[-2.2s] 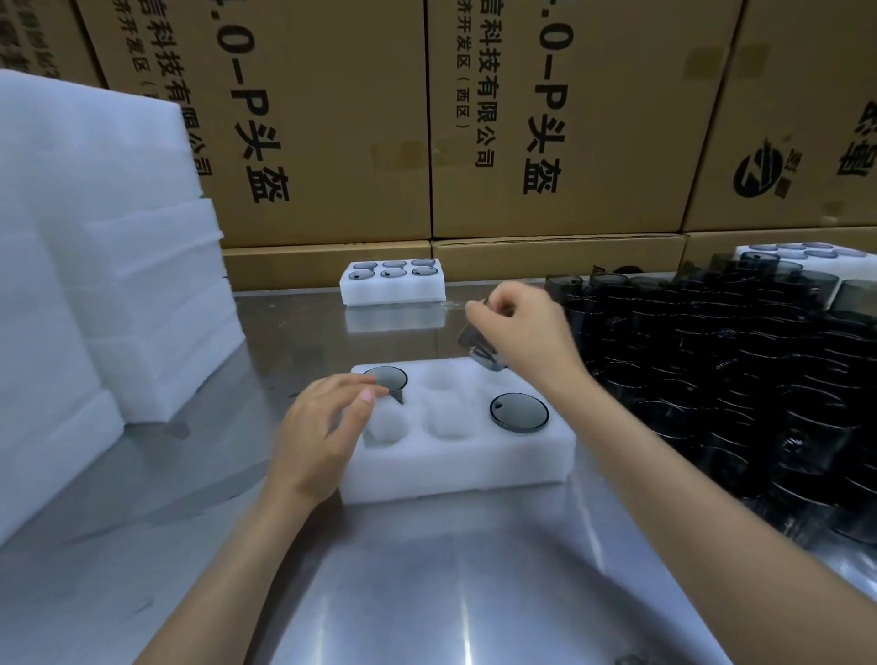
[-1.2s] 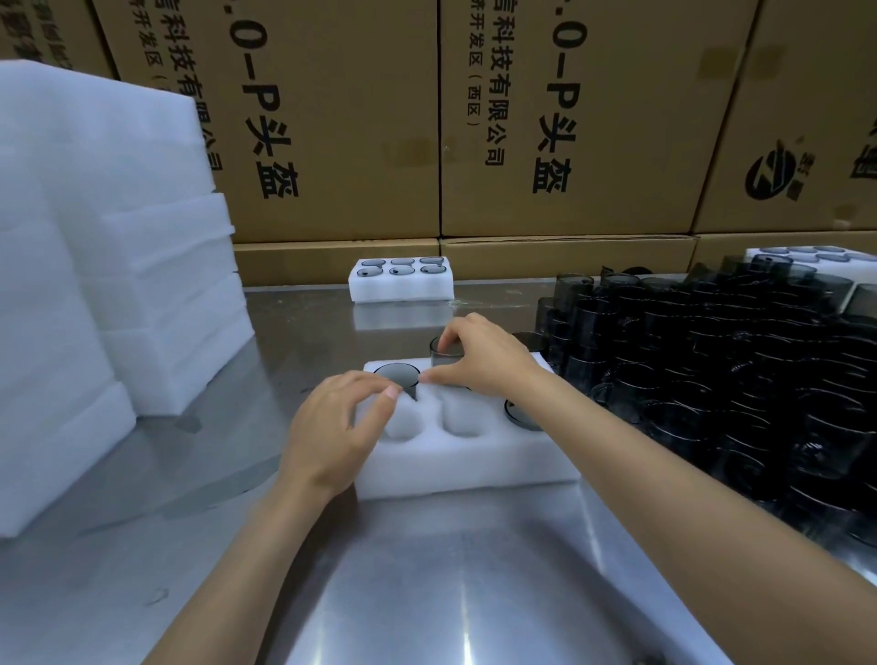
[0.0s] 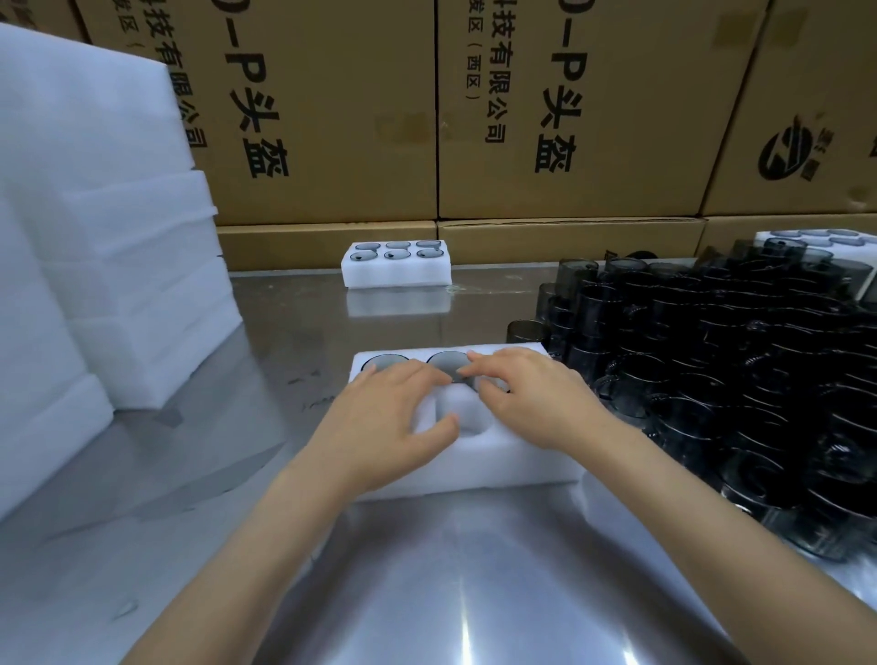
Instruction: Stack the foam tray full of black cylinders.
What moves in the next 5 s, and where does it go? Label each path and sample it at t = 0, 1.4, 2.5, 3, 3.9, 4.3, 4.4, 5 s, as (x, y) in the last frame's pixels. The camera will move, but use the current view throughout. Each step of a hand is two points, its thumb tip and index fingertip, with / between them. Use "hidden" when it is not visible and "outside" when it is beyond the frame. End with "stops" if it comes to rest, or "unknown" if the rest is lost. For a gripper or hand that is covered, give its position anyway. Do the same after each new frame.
smoky black glass cup: (526, 337) (529, 330) (514, 342) (521, 346) (512, 361) stops
smoky black glass cup: hidden hidden hidden hidden (577, 281) (572, 282) (571, 281) (382, 390)
left hand: (457, 412)/(456, 377) (462, 391)/(466, 368) (505, 367)/(510, 310) (516, 379)/(505, 305) (498, 364)/(489, 333) (388, 265)/(384, 314) (382, 273)/(386, 304) (347, 372)/(368, 358)
right hand: (480, 372)/(452, 363) (513, 265)/(534, 307) (485, 344)/(504, 320) (501, 356)/(515, 289) (563, 287)/(581, 270) (573, 300)/(589, 288) (567, 284)/(576, 275) (396, 400)/(398, 392)

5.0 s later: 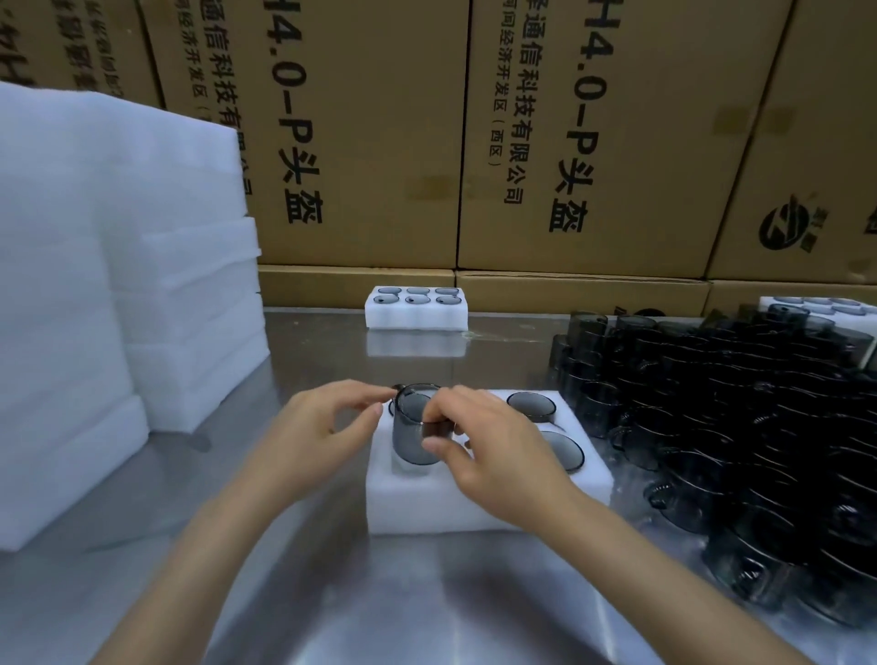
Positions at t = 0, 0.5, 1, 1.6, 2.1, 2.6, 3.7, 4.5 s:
smoky black glass cup: (418, 425) (409, 443) (411, 454) (424, 456) stops
smoky black glass cup: hidden hidden hidden hidden hidden (627, 324) (483, 456) (482, 453)
left hand: (380, 407)/(399, 395) (375, 430)/(391, 428) (377, 483)/(398, 458) (373, 466)/(400, 443) (384, 464)/(409, 450) (389, 459)/(411, 449) (435, 486)/(455, 428) (418, 442)/(373, 387)
right hand: (425, 436)/(428, 429) (408, 466)/(406, 455) (406, 494)/(406, 420) (654, 348)/(669, 325) (664, 362)/(685, 342) (625, 316)/(631, 321) (469, 448)/(475, 375) (551, 453)/(582, 408)

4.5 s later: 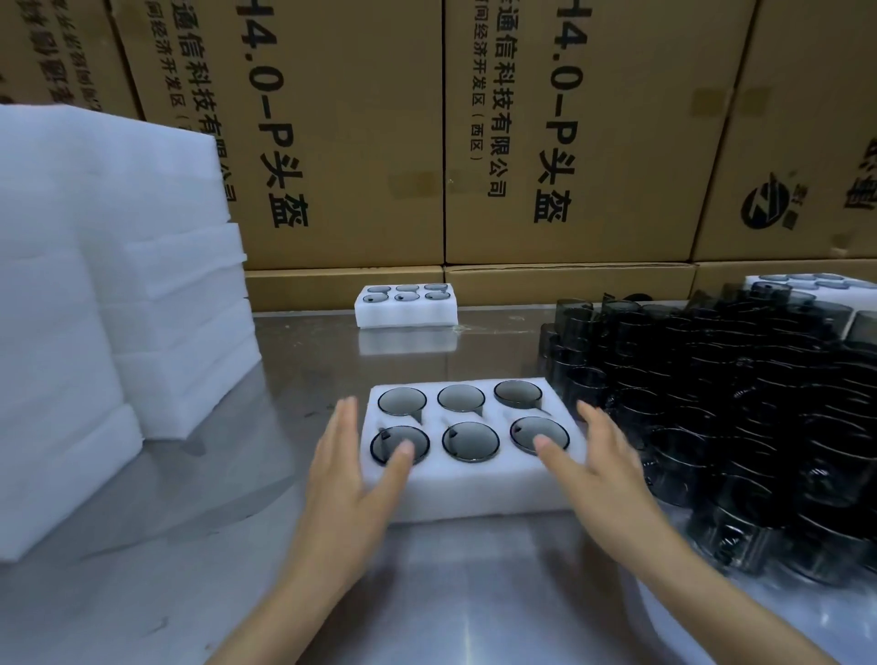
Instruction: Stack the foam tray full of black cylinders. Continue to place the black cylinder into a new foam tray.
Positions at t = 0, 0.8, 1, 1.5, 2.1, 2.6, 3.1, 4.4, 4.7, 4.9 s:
white foam tray: (473, 450) (424, 365) (419, 319) (398, 269) (404, 277) stops
smoky black glass cup: (460, 399) (416, 331) (416, 292) (395, 250) (401, 259) (400, 259) (400, 259) hidden hidden hidden
smoky black glass cup: (518, 395) (461, 327) (456, 291) (425, 245) (429, 257) (428, 258) (428, 258) hidden hidden hidden
smoky black glass cup: (399, 446) (363, 354) (369, 305) (359, 262) (369, 267) (368, 267) (368, 267) hidden hidden hidden
smoky black glass cup: (470, 441) (420, 355) (419, 309) (394, 259) (402, 265) (399, 266) (399, 266) hidden hidden hidden
left hand: (405, 433)/(359, 383) (349, 363)/(335, 354) (346, 361)/(341, 348) (369, 367)/(367, 347) (376, 366)/(373, 346) (382, 368)/(379, 347) (380, 356)/(380, 344) outside outside (11, 51)/(60, 1)
right hand: (535, 436)/(566, 392) (472, 356)/(474, 360) (464, 311)/(468, 319) (429, 253)/(435, 262) (434, 267)/(444, 277) (384, 308)/(391, 287) (391, 339)/(400, 313) (419, 483)/(413, 463) stops

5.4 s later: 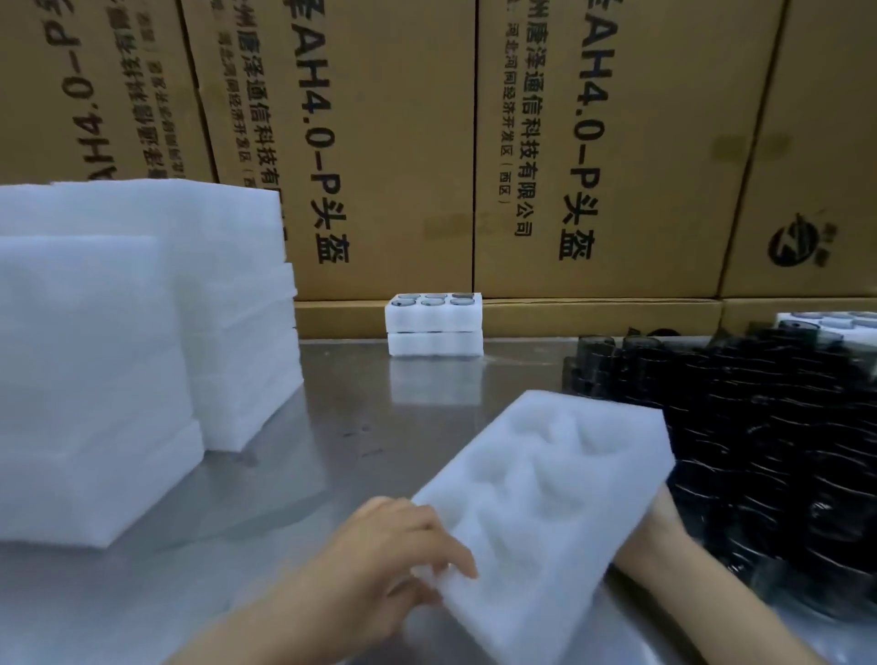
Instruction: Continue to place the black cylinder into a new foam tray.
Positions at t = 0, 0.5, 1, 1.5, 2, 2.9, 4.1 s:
white foam tray: (541, 514) (497, 494) (510, 488) (518, 491) (517, 499) (530, 497) (533, 498)
smoky black glass cup: hidden hidden hidden (664, 492) (460, 413) (439, 436) (441, 452)
left hand: (436, 603)/(474, 583) (405, 488)/(434, 503) (379, 432)/(390, 411) (422, 454)/(411, 422) (410, 437)/(408, 417) (411, 446)/(425, 425) (413, 470)/(439, 429)
right hand: (592, 443)/(590, 450) (573, 463)/(580, 446) (646, 437)/(645, 441) (677, 460)/(671, 466) (465, 402)/(466, 412) (437, 431)/(436, 442) (454, 460)/(445, 427)

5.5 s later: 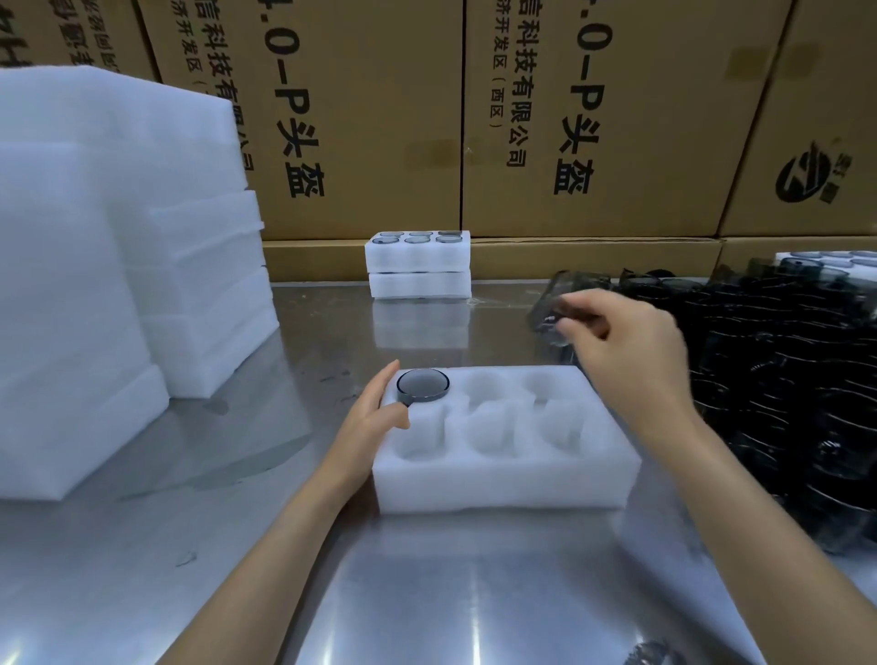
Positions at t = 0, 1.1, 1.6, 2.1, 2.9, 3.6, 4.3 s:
smoky black glass cup: (566, 307) (487, 382) (487, 383) (498, 391) stops
smoky black glass cup: hidden hidden (600, 361) (594, 351) (596, 351) (558, 375) (558, 373)
left hand: (403, 423)/(408, 361) (419, 407)/(433, 326) (461, 414)/(486, 371) (435, 390)/(462, 381) (432, 395)/(459, 395) (438, 403)/(466, 400) (438, 403)/(464, 400)
right hand: (564, 316)/(557, 298) (527, 349)/(492, 320) (502, 399)/(482, 365) (576, 351)/(583, 327) (601, 347)/(586, 353) (545, 364)/(597, 393) (552, 380)/(545, 369)

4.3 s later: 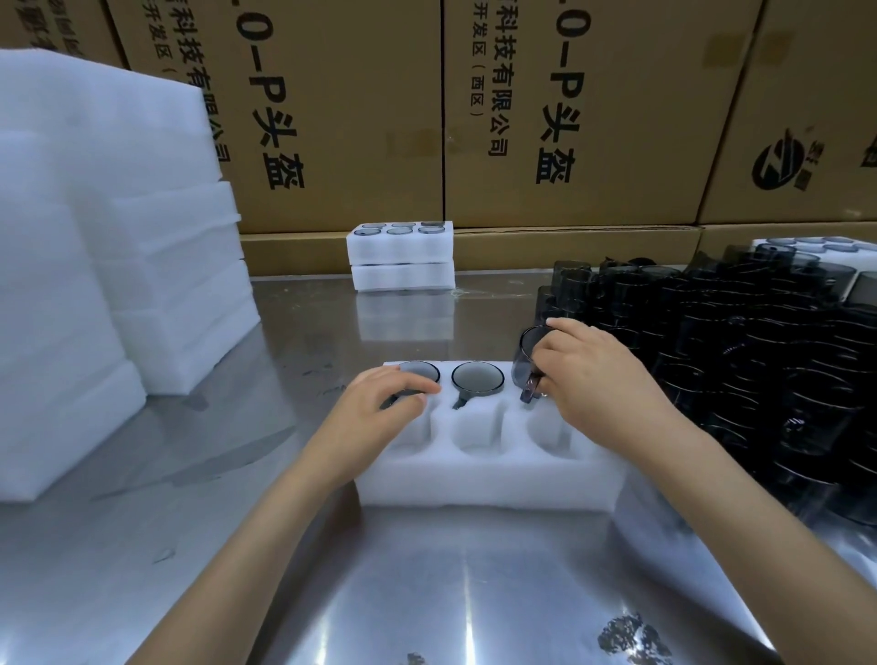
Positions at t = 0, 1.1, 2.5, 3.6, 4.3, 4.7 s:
smoky black glass cup: (537, 361) (538, 378) (545, 383) stops
left hand: (419, 393)/(444, 390) (497, 376)/(542, 341) (339, 374)/(369, 366) (356, 385)/(384, 378) (357, 366)/(385, 364) (422, 429)/(409, 369)
right hand: (531, 368)/(525, 357) (557, 378)/(529, 331) (694, 344)/(690, 336) (355, 400)/(375, 406) (422, 368)/(411, 342) (475, 376)/(451, 357)

